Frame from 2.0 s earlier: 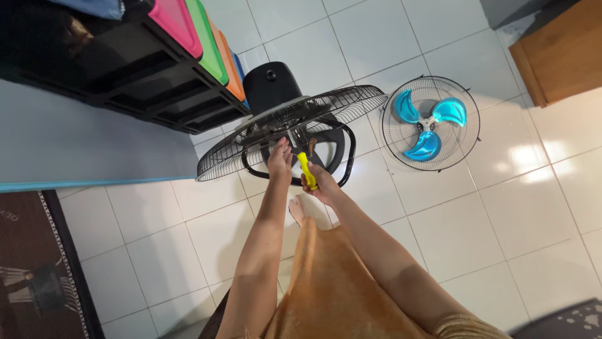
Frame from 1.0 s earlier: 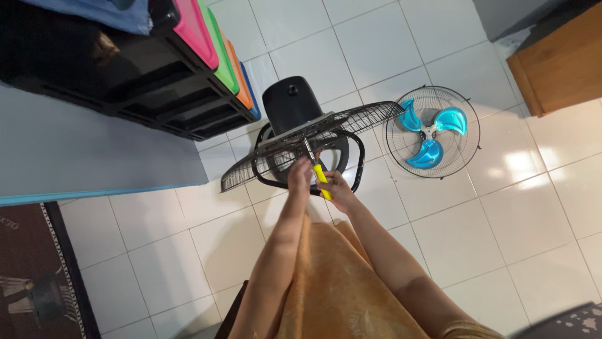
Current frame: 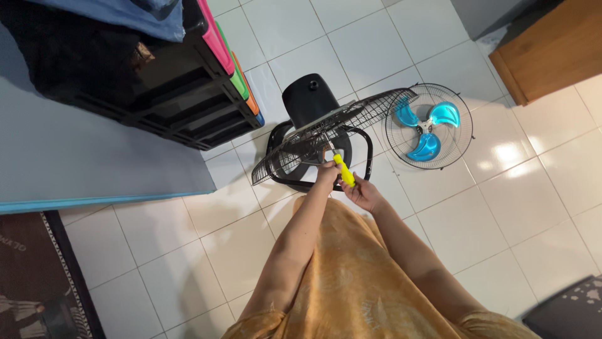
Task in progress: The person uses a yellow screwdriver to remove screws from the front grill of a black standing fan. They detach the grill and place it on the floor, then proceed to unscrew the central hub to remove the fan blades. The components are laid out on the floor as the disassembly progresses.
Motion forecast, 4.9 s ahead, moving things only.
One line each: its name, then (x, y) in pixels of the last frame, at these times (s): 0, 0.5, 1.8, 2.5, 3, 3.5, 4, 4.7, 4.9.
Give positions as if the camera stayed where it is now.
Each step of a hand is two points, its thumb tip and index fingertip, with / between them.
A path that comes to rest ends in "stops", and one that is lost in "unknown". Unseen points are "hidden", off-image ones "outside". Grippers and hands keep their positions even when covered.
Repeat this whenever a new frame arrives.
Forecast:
yellow-handled screwdriver: (340, 164) (339, 166) (339, 169) (336, 176) (337, 176) (340, 174) (339, 172) (339, 174) (341, 176)
left hand: (344, 160)/(346, 161) (342, 156)/(343, 159) (347, 166)/(343, 166) (327, 154)/(324, 149) (327, 153)/(325, 145) (328, 154)/(324, 145) (324, 154)/(321, 144) (318, 151)/(319, 144) (311, 152)/(314, 144)
right hand: (353, 171)/(339, 176) (344, 178)/(344, 174) (337, 188)/(346, 180) (338, 189)/(336, 181) (336, 193)/(341, 180) (334, 186)/(343, 172) (337, 180)/(340, 171) (338, 181)/(342, 171) (341, 183)/(344, 173)

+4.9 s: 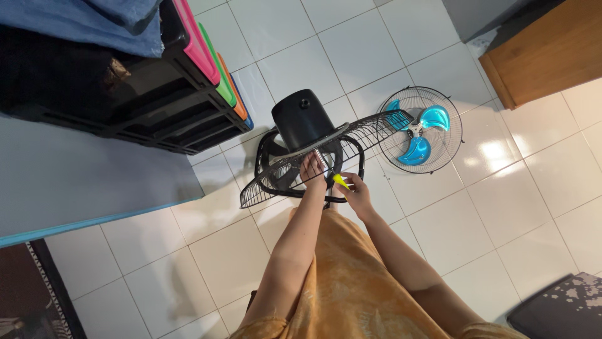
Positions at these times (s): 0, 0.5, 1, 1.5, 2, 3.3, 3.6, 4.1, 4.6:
left hand: (307, 153)/(310, 145) (306, 150)/(309, 141) (312, 146)/(312, 144) (316, 145)/(322, 146) (314, 151)/(319, 147) (318, 155)/(319, 150) (319, 152)/(316, 147) (316, 151)/(312, 145) (313, 148)/(312, 144)

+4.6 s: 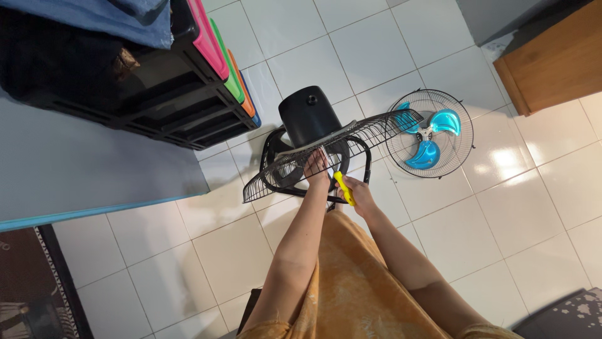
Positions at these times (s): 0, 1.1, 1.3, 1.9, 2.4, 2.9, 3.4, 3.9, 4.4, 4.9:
yellow-handled screwdriver: (340, 180) (337, 180) (336, 180) (337, 182) (337, 186) (339, 189) (346, 202) (370, 234) (389, 273) (388, 303)
small metal screw: hidden hidden hidden hidden hidden hidden hidden (360, 208) (380, 245) (384, 265)
left hand: (317, 149)/(316, 145) (319, 154)/(320, 151) (327, 154)/(327, 151) (313, 156)/(317, 152) (313, 159)/(317, 158) (317, 159)/(319, 158) (328, 174)/(327, 171) (355, 201)/(355, 193) (375, 235)/(377, 231) (377, 256)/(382, 249)
right hand: (345, 178)/(338, 179) (337, 183)/(338, 173) (341, 186)/(335, 185) (336, 200)/(340, 189) (335, 205)/(344, 190) (335, 208)/(347, 193) (340, 221)/(352, 206) (363, 254)/(376, 240) (379, 293)/(392, 280) (375, 320)/(390, 311)

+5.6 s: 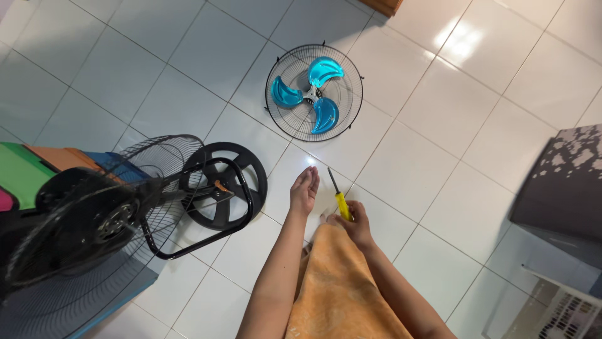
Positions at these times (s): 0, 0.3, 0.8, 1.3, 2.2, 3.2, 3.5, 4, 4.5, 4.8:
yellow-handled screwdriver: (340, 198) (346, 194) (335, 182) (344, 174) (354, 169) (353, 172) (355, 174) (344, 180) (338, 182) (332, 188)
left hand: (308, 174)/(311, 169) (312, 175)/(313, 170) (311, 173)/(312, 168) (316, 163)/(314, 162) (324, 153)/(323, 151) (316, 152)/(315, 151) (313, 154)/(312, 153) (316, 164)/(315, 162) (317, 166)/(317, 165) (315, 171)/(315, 170)
right hand: (334, 216)/(343, 205) (339, 210)/(349, 200) (328, 195)/(336, 188) (336, 185)/(342, 180) (344, 179)/(351, 175) (344, 183)/(350, 178) (345, 185)/(352, 180) (337, 192)/(343, 185) (332, 194)/(339, 188) (328, 201)/(334, 194)

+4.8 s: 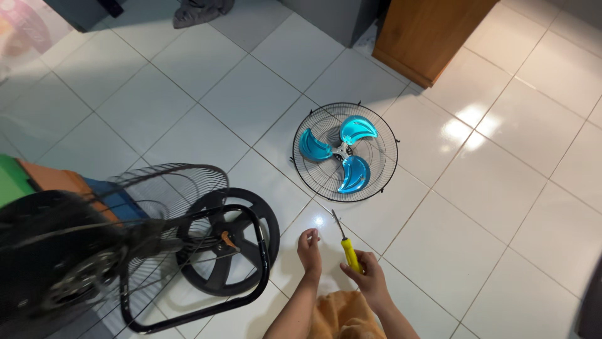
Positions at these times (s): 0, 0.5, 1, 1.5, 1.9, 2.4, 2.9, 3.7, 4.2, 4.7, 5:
yellow-handled screwdriver: (346, 245) (339, 243) (275, 236) (210, 198) (197, 165) (186, 147) (182, 151) (166, 142) (160, 156) (159, 162) (160, 167)
left hand: (315, 231)/(315, 230) (305, 231)/(307, 230) (234, 230)/(238, 226) (162, 216)/(163, 209) (146, 193)/(145, 187) (112, 156)/(111, 149) (100, 148)/(90, 140) outside/(29, 121) outside/(10, 136) outside/(2, 145) outside/(24, 148)
right hand: (343, 265)/(348, 255) (341, 268)/(341, 257) (280, 261)/(281, 243) (214, 211)/(217, 203) (202, 172)/(203, 175) (190, 148)/(191, 151) (188, 153)/(187, 160) (171, 134)/(162, 149) (159, 144)/(158, 156) (150, 160)/(165, 155) (157, 156)/(154, 166)

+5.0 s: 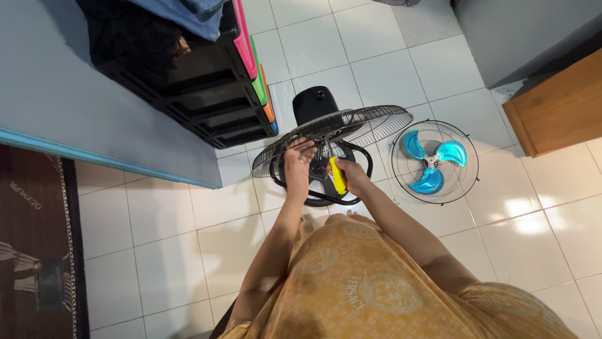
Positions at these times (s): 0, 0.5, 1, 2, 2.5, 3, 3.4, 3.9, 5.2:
left hand: (292, 149)/(303, 141) (348, 189)/(336, 185) (341, 191)/(342, 185) (342, 186)/(347, 185) (339, 183)/(348, 181) (347, 184)/(352, 183) (341, 183)/(349, 182) (337, 183)/(346, 180) (351, 193)/(351, 187)
right hand: (338, 160)/(331, 163) (336, 164)/(337, 164) (337, 163)/(330, 166) (337, 168)/(334, 165) (342, 164)/(335, 165) (339, 168)/(337, 166) (338, 167)/(341, 164) (339, 165)/(335, 161) (340, 174)/(338, 178)

